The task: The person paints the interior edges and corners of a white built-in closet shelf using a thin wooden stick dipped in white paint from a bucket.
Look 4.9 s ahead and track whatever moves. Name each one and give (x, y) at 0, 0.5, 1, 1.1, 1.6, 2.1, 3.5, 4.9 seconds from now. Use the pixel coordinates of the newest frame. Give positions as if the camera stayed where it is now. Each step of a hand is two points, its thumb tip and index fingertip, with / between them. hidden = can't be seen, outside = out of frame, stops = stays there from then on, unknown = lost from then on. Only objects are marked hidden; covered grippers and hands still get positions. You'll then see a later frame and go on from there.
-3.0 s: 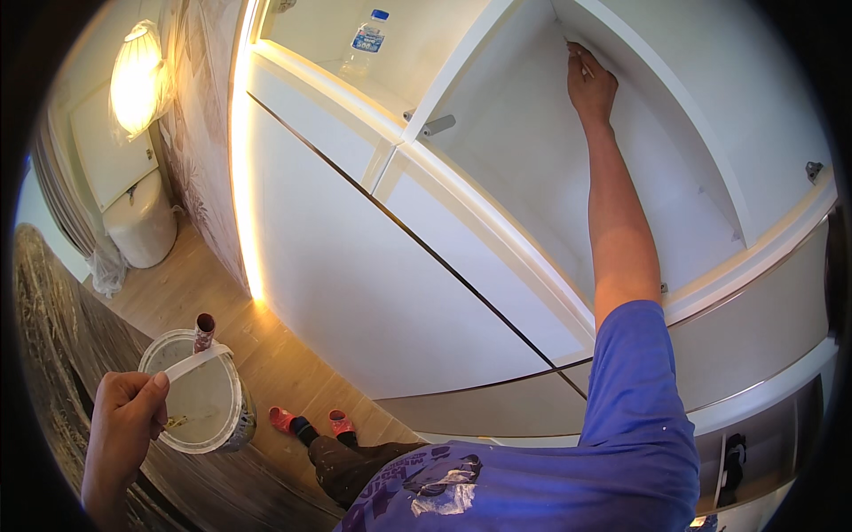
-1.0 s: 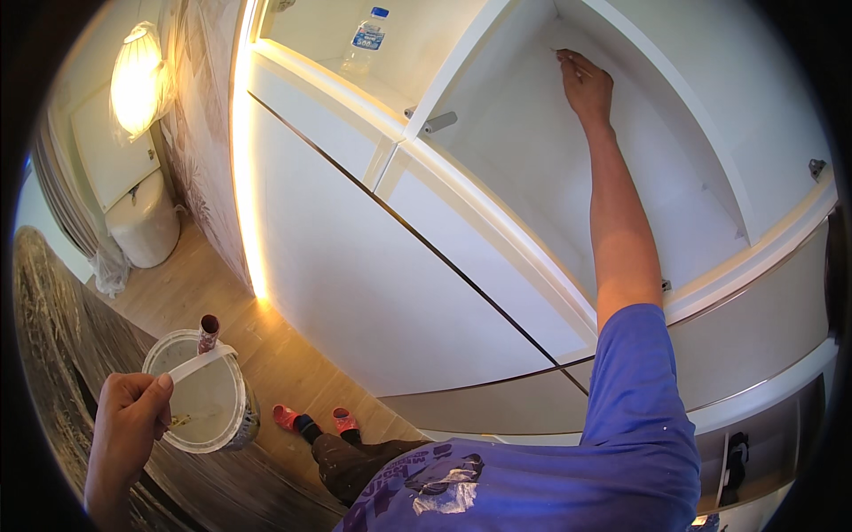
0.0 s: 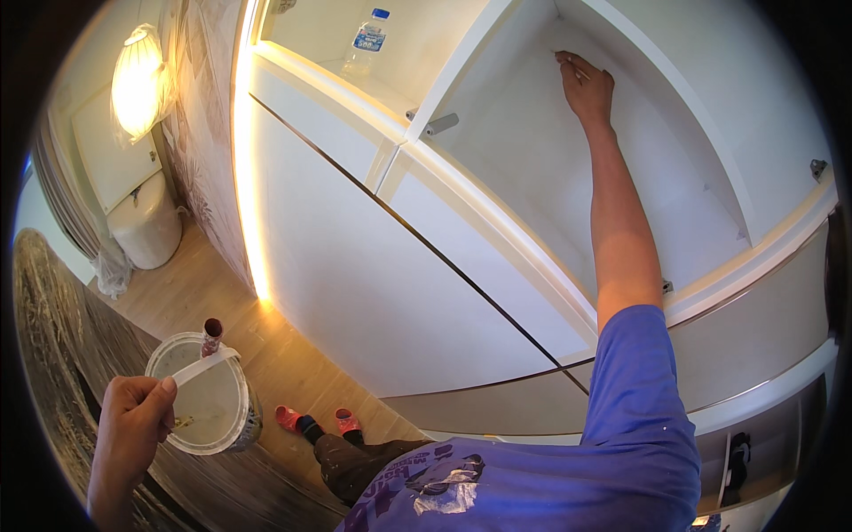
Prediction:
white paint bucket: (202, 394) (202, 393) (206, 401) (212, 400) (212, 417) (198, 451) (189, 429) (201, 399)
thin wooden stick: (567, 63) (575, 52) (570, 68) (572, 75) (483, 237) hidden (285, 384) (595, 80)
left hand: (167, 376)/(168, 425) (168, 378)/(168, 425) (178, 385)/(177, 430) (184, 383)/(182, 425) (196, 377)/(193, 419) (190, 367)/(192, 411) (172, 362)/(178, 410) (147, 355)/(158, 401)
right hand: (565, 61)/(557, 54) (575, 54)/(567, 45) (569, 66)/(561, 58) (571, 71)/(563, 67) (473, 237)/(459, 222) (224, 401)/(222, 402) (305, 391)/(284, 388) (588, 77)/(588, 73)

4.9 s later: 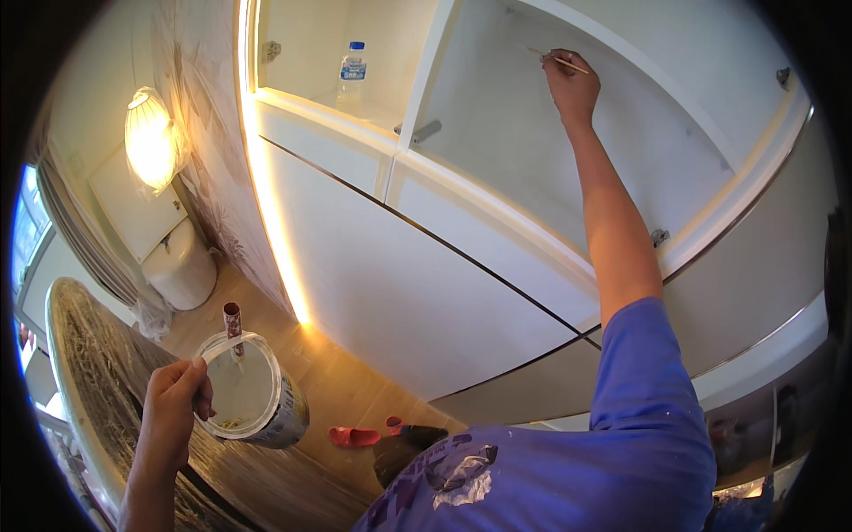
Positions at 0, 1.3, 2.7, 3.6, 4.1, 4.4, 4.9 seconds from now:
thin wooden stick: (556, 60) (542, 52) (539, 45) (541, 42) (537, 51) (539, 43) (529, 53)
right hand: (549, 58)/(549, 55) (534, 48)/(536, 45) (535, 42)/(533, 39) (538, 39)/(535, 36) (531, 47)/(530, 45) (534, 38)/(532, 36) (524, 51)/(523, 48)

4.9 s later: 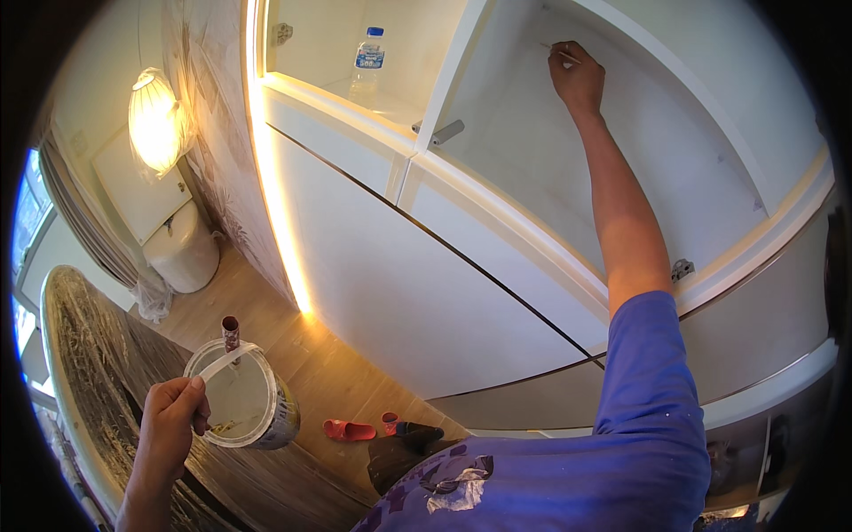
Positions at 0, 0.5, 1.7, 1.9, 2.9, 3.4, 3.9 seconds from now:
white paint bucket: (240, 395) (241, 395) (241, 395) (242, 397) (247, 406) (250, 427) (251, 450)
thin wooden stick: (560, 53) (567, 41) (557, 56) (552, 61) (447, 228) (345, 396) (276, 406)
right hand: (555, 51)/(554, 48) (563, 39)/(562, 36) (552, 55)/(551, 52) (548, 58)/(547, 56) (569, 83)/(564, 81) (365, 401)/(348, 397) (275, 409)/(272, 407)

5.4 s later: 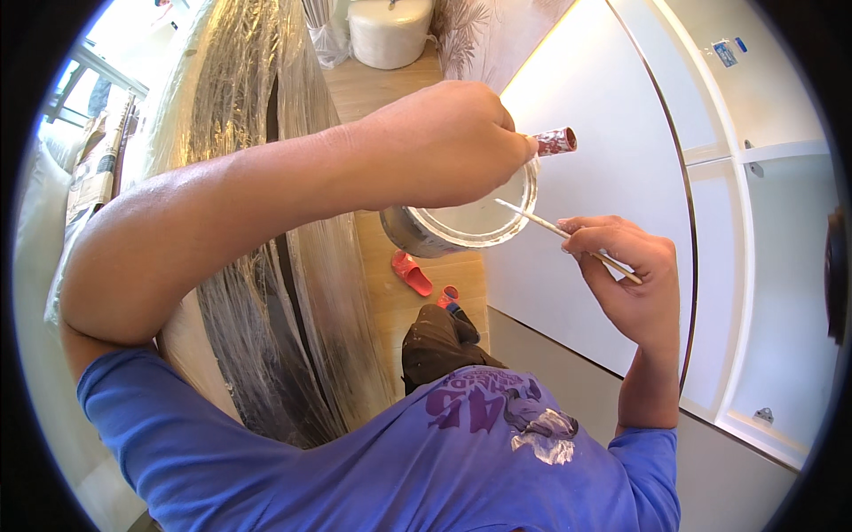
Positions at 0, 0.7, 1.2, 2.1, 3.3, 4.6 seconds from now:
white paint bucket: (459, 206) (497, 194) (481, 192) (475, 183) stops
thin wooden stick: (568, 239) (621, 268) (818, 283) (807, 223) (810, 216) (807, 213)
left hand: (531, 149)/(475, 179) (503, 144)/(453, 179) (475, 134)/(435, 172) (455, 131)/(420, 169) stops
right hand: (583, 253)/(572, 243) (625, 281)/(625, 270) (817, 290)/(818, 286) (805, 217)/(806, 211) (808, 211)/(810, 204) (805, 209)/(806, 201)

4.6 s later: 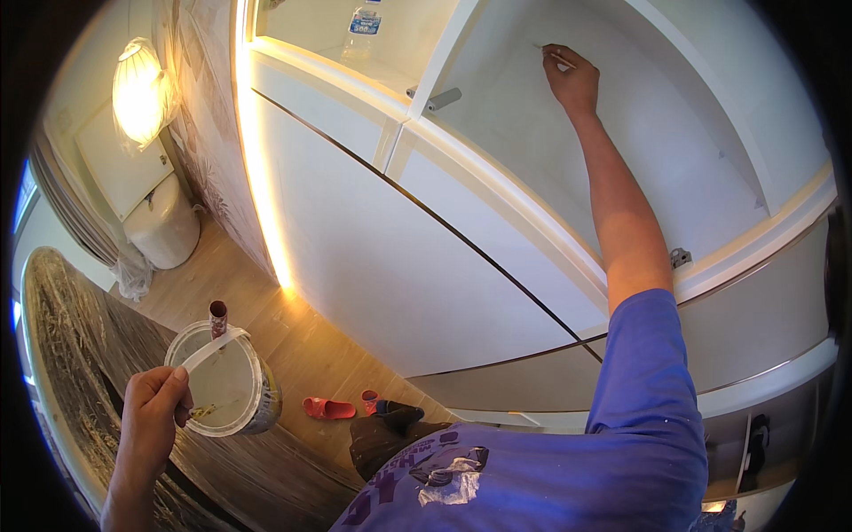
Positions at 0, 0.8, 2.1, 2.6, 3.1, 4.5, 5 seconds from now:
thin wooden stick: (554, 56) (564, 46) (561, 50) (560, 53) (556, 55) (549, 62) (565, 41)
right hand: (548, 55)/(545, 48) (557, 43)/(554, 37) (554, 47)/(551, 41) (553, 49)/(550, 43) (550, 52)/(547, 45) (543, 60)/(538, 55) (559, 39)/(555, 33)

